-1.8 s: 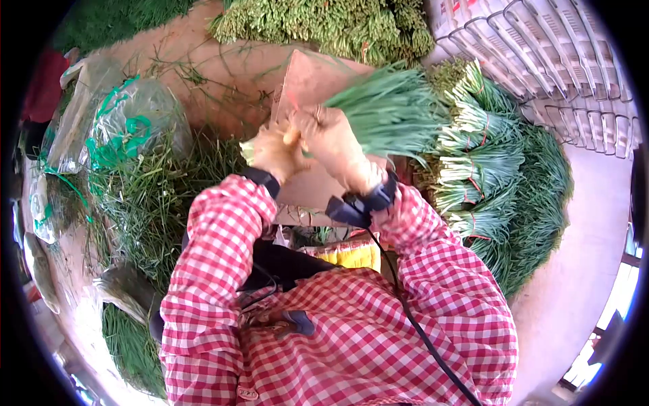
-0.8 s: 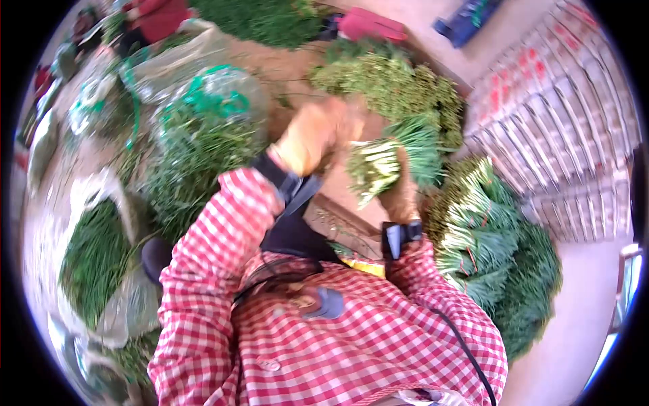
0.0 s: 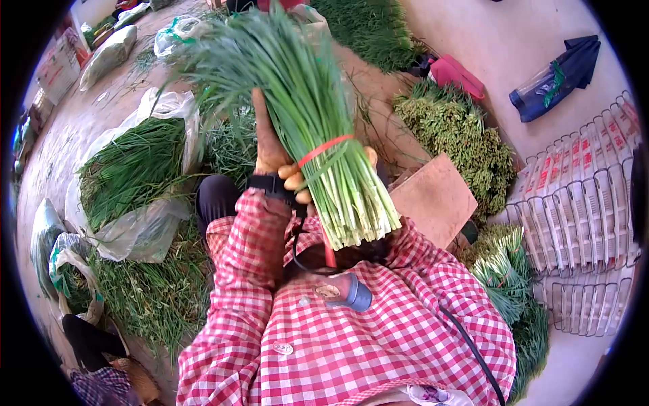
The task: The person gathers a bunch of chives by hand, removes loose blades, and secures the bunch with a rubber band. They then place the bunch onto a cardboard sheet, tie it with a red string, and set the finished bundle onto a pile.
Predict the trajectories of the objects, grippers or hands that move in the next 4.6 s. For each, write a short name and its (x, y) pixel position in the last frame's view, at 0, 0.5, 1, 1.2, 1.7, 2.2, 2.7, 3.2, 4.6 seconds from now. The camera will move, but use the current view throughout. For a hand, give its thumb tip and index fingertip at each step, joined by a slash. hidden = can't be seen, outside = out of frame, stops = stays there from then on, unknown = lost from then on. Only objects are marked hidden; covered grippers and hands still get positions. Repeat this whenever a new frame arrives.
tied bunch of green chives: (302, 127) (328, 130) (363, 127) (333, 128) (288, 135) (299, 142) (290, 133) (319, 104) (188, 128)
left hand: (251, 92)/(309, 80) (275, 96)/(301, 96) (308, 145)/(321, 165) (290, 133)/(324, 140) (269, 121)/(299, 116) (274, 141)/(291, 134) (254, 141)/(275, 135) (297, 106)/(295, 102) (181, 155)/(174, 138)
right hand: (368, 142)/(292, 175) (350, 169)/(331, 168) (390, 154)/(354, 148) (375, 167)/(336, 168) (317, 163)/(319, 134) (341, 69)/(346, 57) (336, 141)/(339, 147) (370, 143)/(371, 135) (244, 103)/(268, 122)

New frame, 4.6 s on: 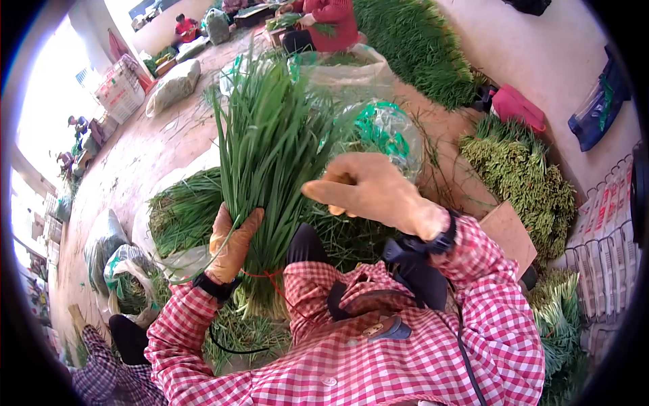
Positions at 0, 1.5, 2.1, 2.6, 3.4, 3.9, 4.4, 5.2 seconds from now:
tied bunch of green chives: (264, 188) (318, 252) (322, 248) (322, 249) (328, 241) (294, 223) (319, 178) (359, 166)
left hand: (258, 212)/(251, 195) (307, 272)/(298, 255) (300, 261)/(291, 243) (310, 270)/(293, 242) (325, 271)/(310, 254) (277, 233)/(273, 223) (312, 155)/(324, 161) (328, 156)/(347, 159)
right hand: (316, 186)/(337, 198) (314, 253)/(322, 246) (327, 291)/(310, 281) (321, 287)/(307, 284) (301, 245)/(303, 235) (395, 168)/(401, 158) (308, 241)/(332, 203) (396, 212)/(377, 209)

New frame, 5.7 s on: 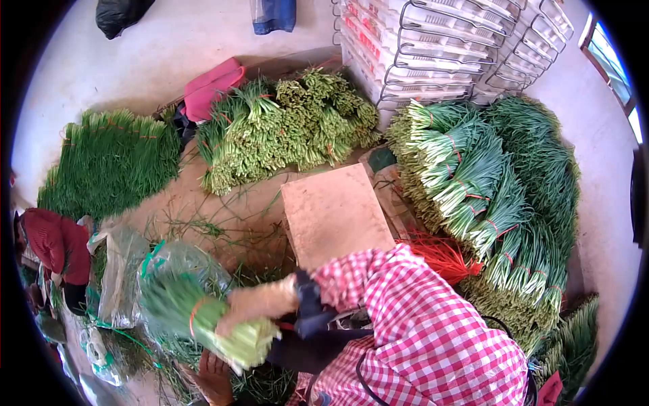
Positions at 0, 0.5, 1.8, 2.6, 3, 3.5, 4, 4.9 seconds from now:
tied bunch of green chives: (198, 315) (310, 52) (357, 89) (357, 89) (357, 89) (342, 81) (345, 80) (323, 15)
single red string: hidden hidden hidden (391, 292) (320, 291) (345, 224) (351, 227) (354, 226)
bundle of red strings: (441, 256) hidden (423, 264) (428, 273) (431, 275) (414, 265) stops
left hand: (190, 370)/(203, 352) (226, 366)/(237, 359) (355, 300)/(350, 293) (420, 291)/(433, 284) (299, 262)/(329, 278) (342, 226)/(347, 209) (335, 227)/(347, 206) (336, 227)/(348, 206)
right hand: (223, 334)/(232, 337) (330, 58)/(341, 53) (448, 251)/(448, 251) (430, 297)/(424, 287) (453, 257)/(457, 255) (354, 107)/(365, 108) (348, 112)/(372, 92) (328, 3)/outside

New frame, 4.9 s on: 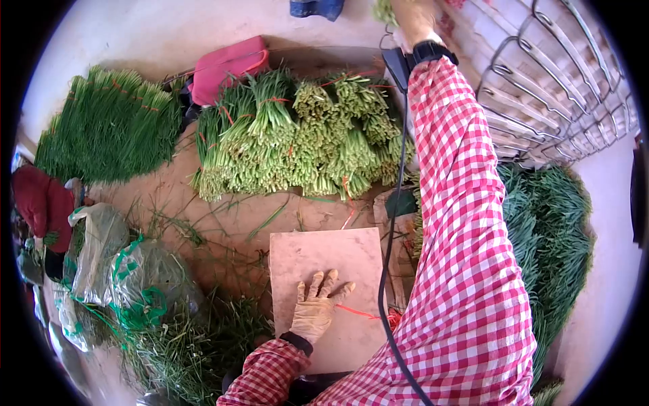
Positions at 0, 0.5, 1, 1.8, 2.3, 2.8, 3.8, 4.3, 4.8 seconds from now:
tied bunch of green chives: (385, 10) (384, 113) (408, 194) hidden hidden hidden hidden hidden hidden
single red string: (350, 310) (352, 308) (357, 340) (305, 277) hidden hidden hidden hidden hidden
left hand: (329, 304)/(350, 285) (330, 301)/(348, 283) (348, 340)/(347, 332) unknown
right hand: outside (389, 147)/(387, 132) (371, 331)/(363, 320) (294, 256)/(297, 242) outside unknown

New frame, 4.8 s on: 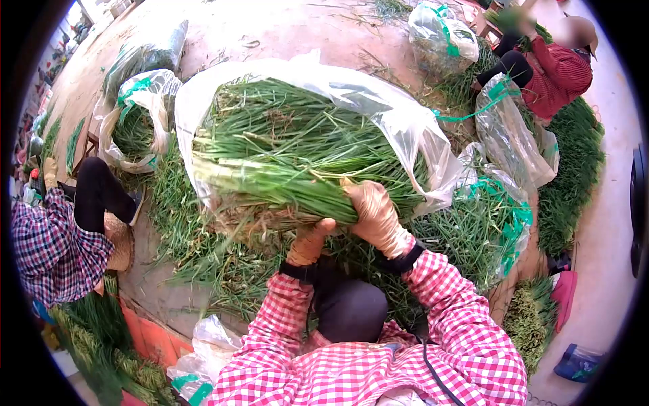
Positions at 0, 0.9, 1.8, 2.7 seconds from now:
loose bunch of untrimmed chives: (289, 198) (327, 104) (335, 179) (537, 274)
left hand: (329, 225)/(320, 188) (358, 172)/(333, 129) (248, 158)/(303, 135) (412, 233)/(408, 216)
right hand: (346, 215)/(347, 178) (362, 172)/(374, 149) (401, 170)/(394, 172) (546, 299)/(535, 291)

